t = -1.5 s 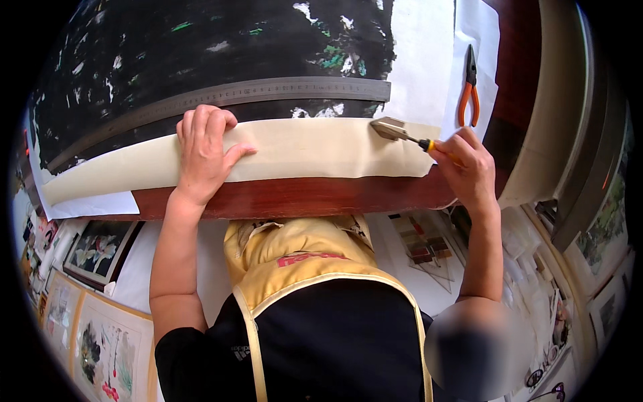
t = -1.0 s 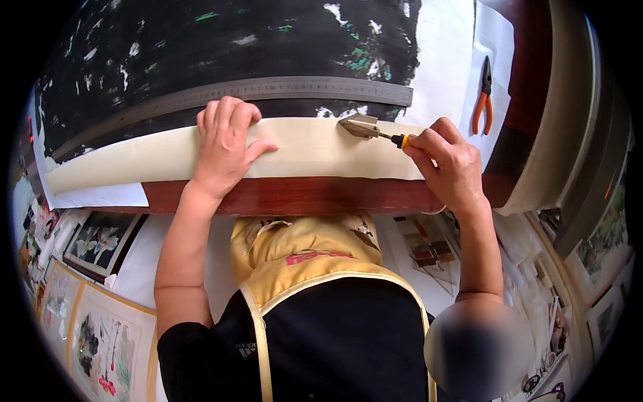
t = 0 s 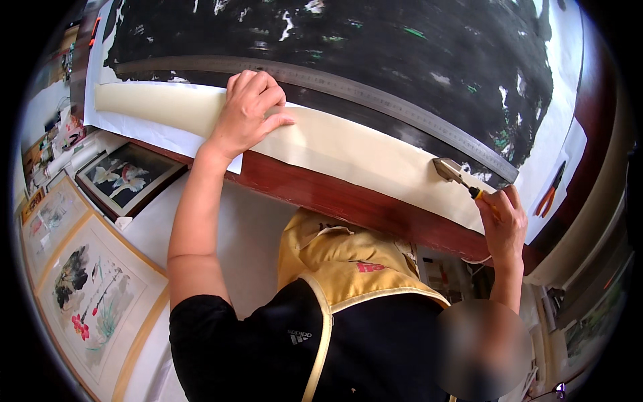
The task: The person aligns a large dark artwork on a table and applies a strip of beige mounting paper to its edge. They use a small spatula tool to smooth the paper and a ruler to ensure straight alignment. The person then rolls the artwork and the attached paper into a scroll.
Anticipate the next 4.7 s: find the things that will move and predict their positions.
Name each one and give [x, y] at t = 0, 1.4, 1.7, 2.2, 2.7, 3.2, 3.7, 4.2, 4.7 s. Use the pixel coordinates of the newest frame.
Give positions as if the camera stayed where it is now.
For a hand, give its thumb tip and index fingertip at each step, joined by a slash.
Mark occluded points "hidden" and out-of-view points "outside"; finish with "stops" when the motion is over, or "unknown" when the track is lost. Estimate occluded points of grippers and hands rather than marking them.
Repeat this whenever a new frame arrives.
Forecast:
small spatula-shaped tacking iron with yellow handle: [468, 186] [405, 156] [364, 139] [354, 133] [381, 143] [381, 144] [283, 111] [232, 98] [255, 102]
left hand: [289, 119]/[277, 107] [281, 110]/[269, 99] [289, 112]/[275, 102] [237, 106]/[224, 92] [203, 98]/[192, 89] [203, 97]/[193, 87] [202, 97]/[191, 88] [197, 95]/[187, 85] [157, 93]/[149, 84]
right hand: [481, 201]/[488, 199] [422, 169]/[430, 170] [384, 154]/[390, 151] [372, 147]/[380, 147] [396, 155]/[402, 150] [397, 156]/[403, 151] [297, 121]/[304, 118] [241, 105]/[247, 103] [264, 106]/[265, 103]

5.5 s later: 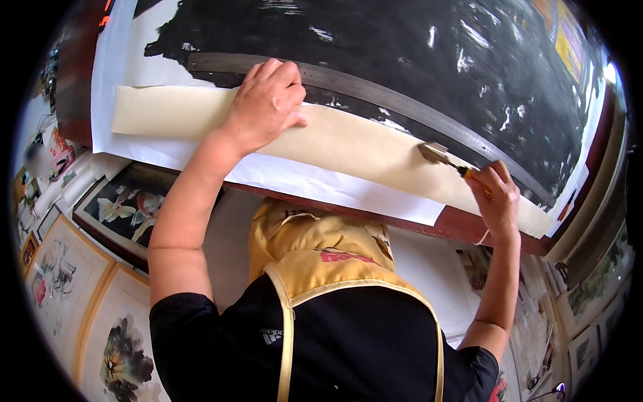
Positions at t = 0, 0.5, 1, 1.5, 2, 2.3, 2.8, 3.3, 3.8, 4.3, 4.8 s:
small spatula-shaped tacking iron with yellow handle: [455, 167] [371, 132] [384, 136] [388, 137] [309, 117] [260, 103] [271, 104] [278, 105] [200, 91] [183, 85] [183, 86]
left hand: [302, 119]/[291, 104] [299, 118]/[290, 103] [214, 104]/[201, 91] [214, 102]/[202, 89] [217, 101]/[204, 89] [218, 101]/[207, 88] [161, 96]/[150, 89] [162, 95]/[150, 89] [163, 94]/[151, 87] [142, 93]/[132, 89] [140, 90]/[131, 88]
right hand: [470, 178]/[474, 175] [389, 144]/[397, 144] [403, 148]/[407, 144] [406, 148]/[413, 145] [327, 127]/[334, 123] [277, 111]/[284, 111] [286, 114]/[290, 108] [292, 114]/[297, 110] [209, 97]/[214, 93] [191, 89]/[194, 85] [190, 90]/[192, 85]

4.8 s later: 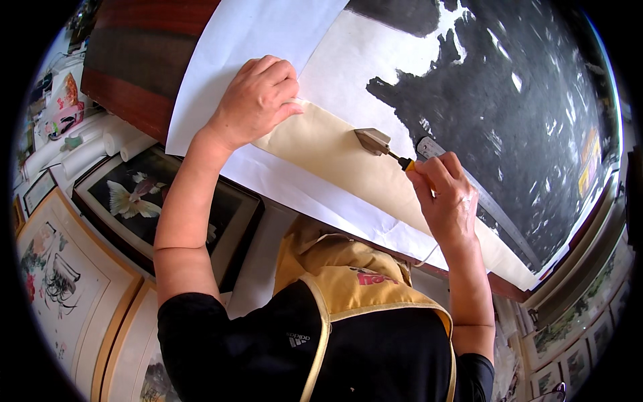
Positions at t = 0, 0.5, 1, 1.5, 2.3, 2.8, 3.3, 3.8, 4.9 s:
small spatula-shaped tacking iron with yellow handle: [397, 158] [354, 129] [341, 120] [332, 111] [351, 126] [362, 137] [420, 179] [396, 160] [441, 196]
left hand: [297, 107]/[286, 98] [286, 101]/[275, 89] [277, 93]/[268, 80] [282, 95]/[272, 76] [276, 89]/[269, 78] [270, 87]/[269, 74] [276, 93]/[283, 73] [332, 153]/[341, 130] [348, 163]/[357, 135]
right hand: [411, 173]/[419, 172] [373, 142]/[383, 142] [360, 135]/[368, 134] [351, 125]/[360, 124] [373, 141]/[376, 140] [384, 151]/[386, 153] [437, 197]/[437, 196] [412, 175]/[415, 177] [451, 211]/[453, 213]

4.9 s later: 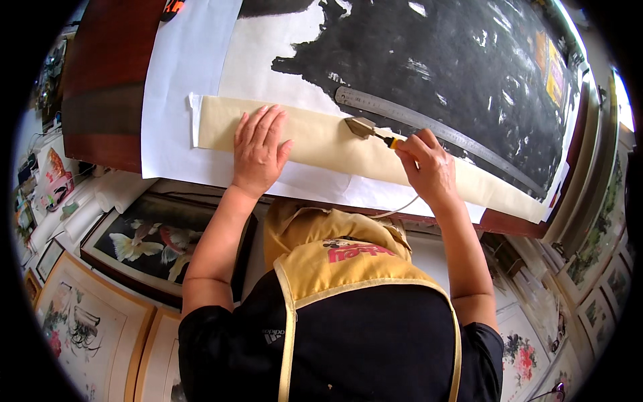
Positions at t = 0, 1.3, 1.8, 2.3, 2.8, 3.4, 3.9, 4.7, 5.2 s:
small spatula-shaped tacking iron with yellow handle: [384, 139] [241, 99] [381, 144] [413, 152] [435, 160] [393, 140] [427, 153] [357, 128] [448, 167]
left hand: [287, 140]/[283, 112] [244, 136]/[229, 117] [255, 136]/[244, 114] [302, 138]/[297, 108] [333, 146]/[334, 117] [337, 151]/[333, 124] [335, 160]/[332, 134] [324, 166]/[313, 143] [357, 168]/[357, 141]
right hand: [400, 150]/[403, 151] [261, 100]/[264, 96] [399, 157]/[400, 156] [427, 165]/[428, 166] [449, 171]/[451, 172] [409, 149]/[412, 149] [441, 165]/[443, 165] [374, 134]/[377, 132] [459, 180]/[463, 180]

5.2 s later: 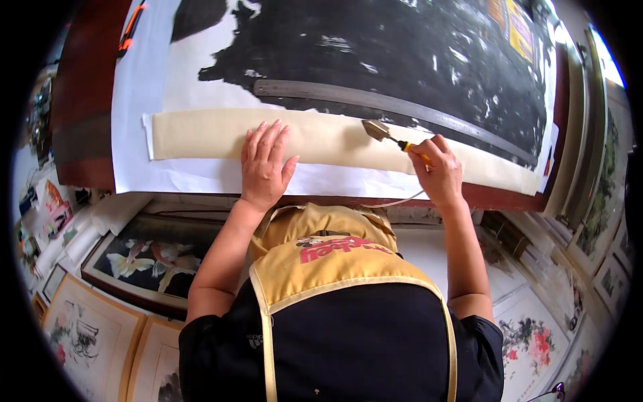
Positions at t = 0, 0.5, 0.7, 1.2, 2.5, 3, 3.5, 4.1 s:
small spatula-shaped tacking iron with yellow handle: [396, 141] [358, 124] [381, 130] [327, 116] [440, 140] [355, 116] [451, 145] [461, 146]
left hand: [295, 157]/[288, 129] [325, 147]/[317, 126] [319, 146]/[310, 130] [304, 142]/[299, 136] [380, 168]/[378, 143] [379, 169]/[377, 148] [410, 161]/[408, 141] [409, 161]/[406, 144]
right hand: [412, 152]/[417, 152] [376, 131]/[379, 131] [397, 136]/[399, 136] [338, 118]/[340, 115] [452, 147]/[454, 146] [373, 116]/[375, 113] [462, 151]/[464, 150] [470, 151]/[472, 150]

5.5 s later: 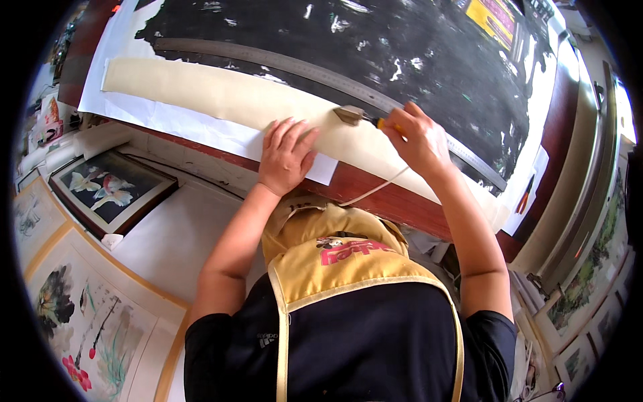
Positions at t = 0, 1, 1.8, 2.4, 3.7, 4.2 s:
small spatula-shaped tacking iron with yellow handle: [371, 120] [420, 148] [438, 157] [393, 127] [466, 176] [448, 166]
left hand: [313, 151]/[317, 130] [308, 149]/[312, 128] [377, 170]/[382, 149] [377, 170]/[382, 150] [403, 165]/[411, 142] [405, 171]/[414, 153]
right hand: [385, 124]/[390, 123] [432, 157]/[434, 156] [449, 164]/[451, 162] [411, 134]/[414, 133] [475, 185]/[478, 185] [461, 175]/[462, 174]

